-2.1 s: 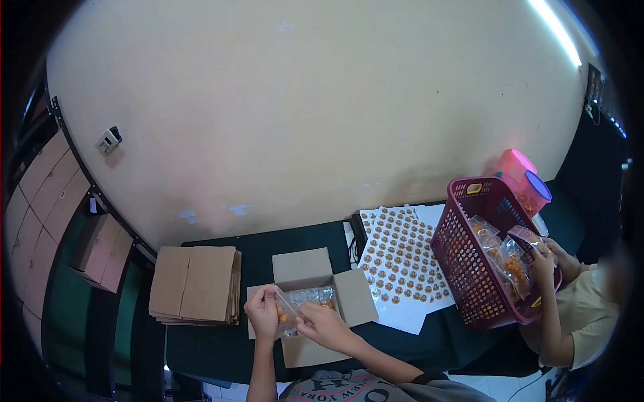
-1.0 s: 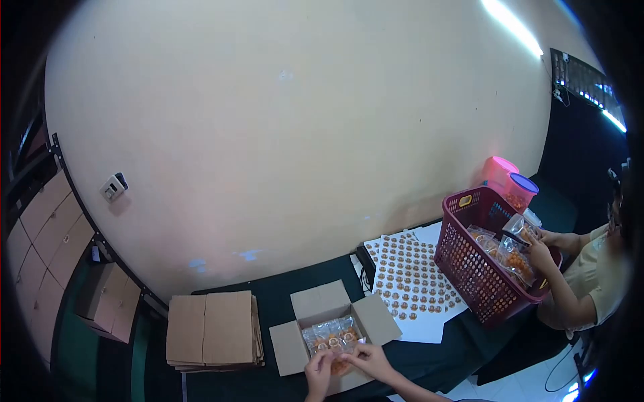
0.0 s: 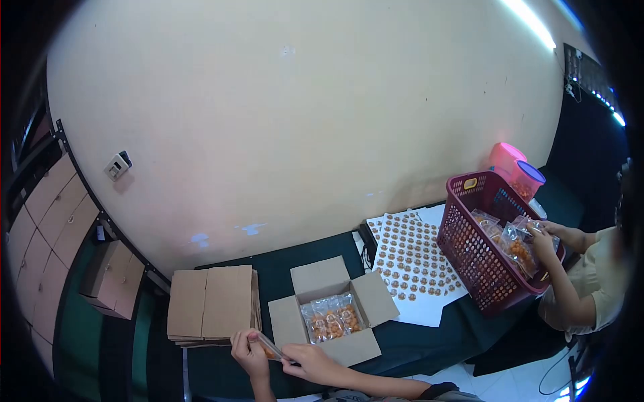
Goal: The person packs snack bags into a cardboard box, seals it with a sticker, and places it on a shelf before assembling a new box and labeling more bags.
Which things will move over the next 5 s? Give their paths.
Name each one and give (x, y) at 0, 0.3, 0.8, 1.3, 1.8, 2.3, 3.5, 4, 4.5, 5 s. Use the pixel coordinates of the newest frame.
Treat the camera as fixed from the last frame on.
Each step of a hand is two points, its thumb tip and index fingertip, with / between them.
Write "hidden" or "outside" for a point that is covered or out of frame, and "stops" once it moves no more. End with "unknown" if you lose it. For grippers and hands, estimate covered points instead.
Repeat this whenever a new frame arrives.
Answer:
clear bag of orange snacks: (270, 349) (287, 343) (364, 335) (346, 324) (347, 311) (349, 309) stops
left hand: (253, 329)/(253, 336) (271, 321)/(274, 327) (361, 355)/(348, 331) (339, 338)/(347, 336) (339, 336)/(334, 326) (336, 335)/(333, 325) (285, 349)/(283, 346) (313, 338)/(321, 340) (300, 333)/(312, 332) (324, 331)/(307, 323)
right hand: (285, 364)/(291, 359) (305, 358)/(310, 354) (373, 339)/(371, 340) (357, 344)/(359, 340) (350, 325)/(357, 311) (338, 329)/(340, 320) (386, 340)/(383, 338) (381, 336)/(376, 327) (369, 314)/(370, 313) (366, 309)/(371, 297)

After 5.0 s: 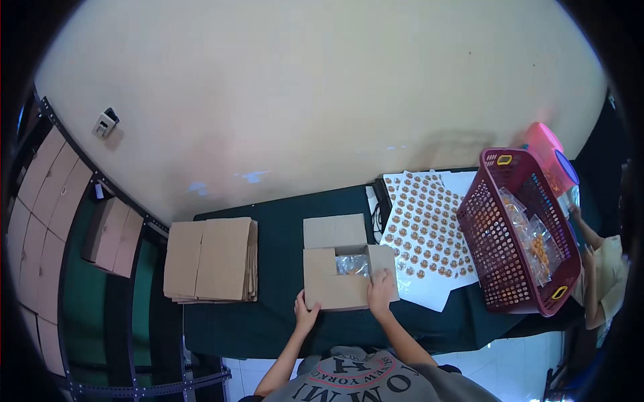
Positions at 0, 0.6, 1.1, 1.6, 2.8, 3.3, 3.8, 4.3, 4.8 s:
assembled cardboard box of snacks: (340, 273) (351, 273) (345, 281) (351, 278) (347, 287) (342, 290) (347, 292) (341, 301) (335, 302)
left hand: (320, 302)/(304, 290) (329, 299)/(315, 289) (327, 315)/(312, 307) (331, 309)/(314, 301) (345, 292)/(337, 268) (339, 288)/(334, 269) (343, 288)/(344, 272) (325, 284)/(328, 269) (320, 280)/(324, 270)
right hand: (369, 283)/(377, 271) (379, 285)/(397, 274) (378, 286)/(398, 266) (401, 274)/(408, 259) (354, 315)/(356, 309) (358, 282)/(361, 268) (348, 248)/(344, 231) (346, 273)/(336, 260) (340, 287)/(331, 280)

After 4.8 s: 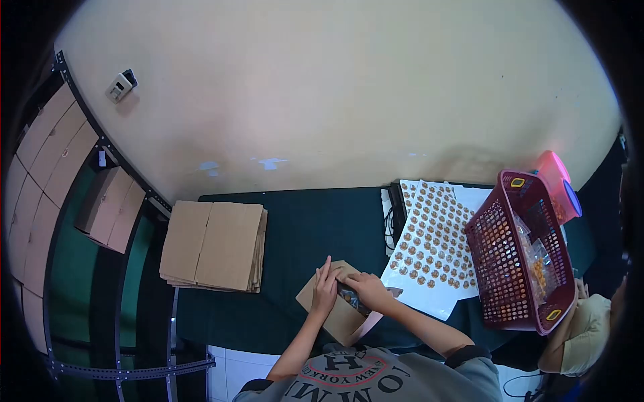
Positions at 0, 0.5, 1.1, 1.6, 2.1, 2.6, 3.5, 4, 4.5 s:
assembled cardboard box of snacks: (345, 303) (346, 301) (348, 306) (346, 305) (341, 295) (340, 290) stops
left hand: (335, 278)/(340, 269) (339, 282)/(346, 270) (345, 278)/(350, 272) (365, 308)/(374, 297) (368, 280)/(368, 276) (368, 269)/(366, 267) (332, 273)/(318, 257) (333, 280)/(331, 264) (336, 285)/(336, 272)
right hand: (355, 288)/(347, 280) (361, 284)/(361, 279) (396, 306)/(403, 297) (394, 302)/(396, 295) (373, 307)/(385, 290) (361, 308)/(367, 288) (338, 274)/(332, 263) (339, 288)/(334, 277) (355, 298)/(360, 271)

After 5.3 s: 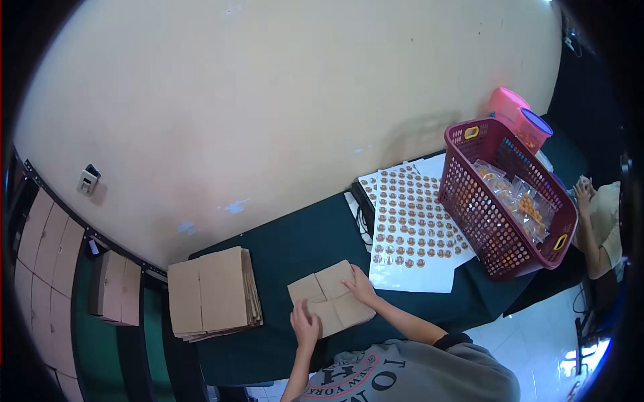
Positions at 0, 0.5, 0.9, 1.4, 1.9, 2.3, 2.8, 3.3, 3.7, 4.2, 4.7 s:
round orange sticker: (421, 263) hidden hidden hidden (419, 263) (374, 264) (324, 300) stops
left hand: (318, 313)/(302, 300) (336, 309)/(316, 294) (338, 310)/(314, 293) (338, 310)/(315, 293) (338, 310)/(317, 293) (338, 309)/(319, 293) (337, 311)/(316, 293) (337, 310)/(325, 301) stops
right hand: (342, 281)/(352, 264) (410, 261)/(424, 254) (415, 267)/(422, 261) (417, 267)/(423, 262) (420, 262)/(423, 265) (381, 265)/(382, 266) (332, 300)/(333, 296) stops

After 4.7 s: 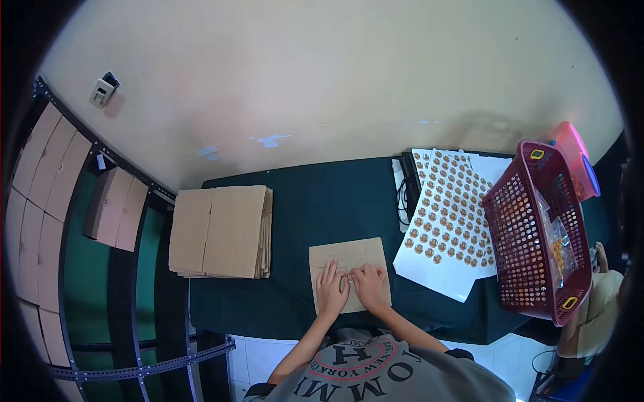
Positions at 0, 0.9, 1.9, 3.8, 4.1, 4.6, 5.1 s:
assembled cardboard box of snacks: (349, 276) (349, 276) (349, 276) (219, 352) outside outside (138, 334)
round orange sticker: (348, 276) hidden (102, 269) stops
right hand: (354, 277)/(353, 275) (351, 275)/(354, 269) (357, 279)/(356, 268) (245, 346)/(247, 324) outside/(211, 390) outside/(210, 401) (143, 327)/(144, 319)

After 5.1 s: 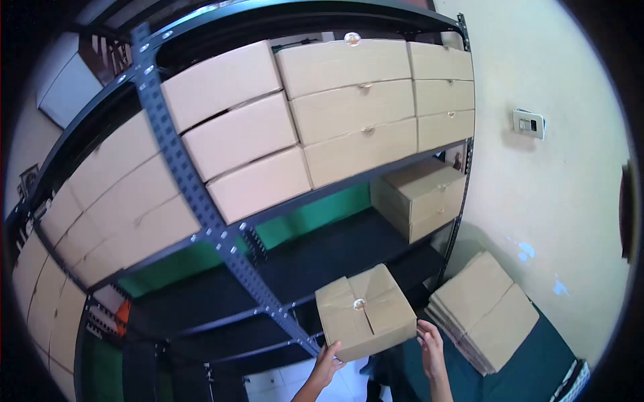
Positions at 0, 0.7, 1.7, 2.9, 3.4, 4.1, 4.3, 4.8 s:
assembled cardboard box of snacks: (364, 312) (376, 227) stops
flattened cardboard box: (486, 311) (486, 311) (490, 308) (460, 348) (501, 387) outside outside outside
left hand: (337, 343)/(336, 337) (366, 241)/(353, 244) (368, 252)/(354, 249) (427, 359)/(437, 349) outside outside outside outside
right hand: (426, 334)/(420, 323) (417, 316)/(418, 311) (467, 332)/(478, 327) (427, 397)/(421, 393) outside unknown

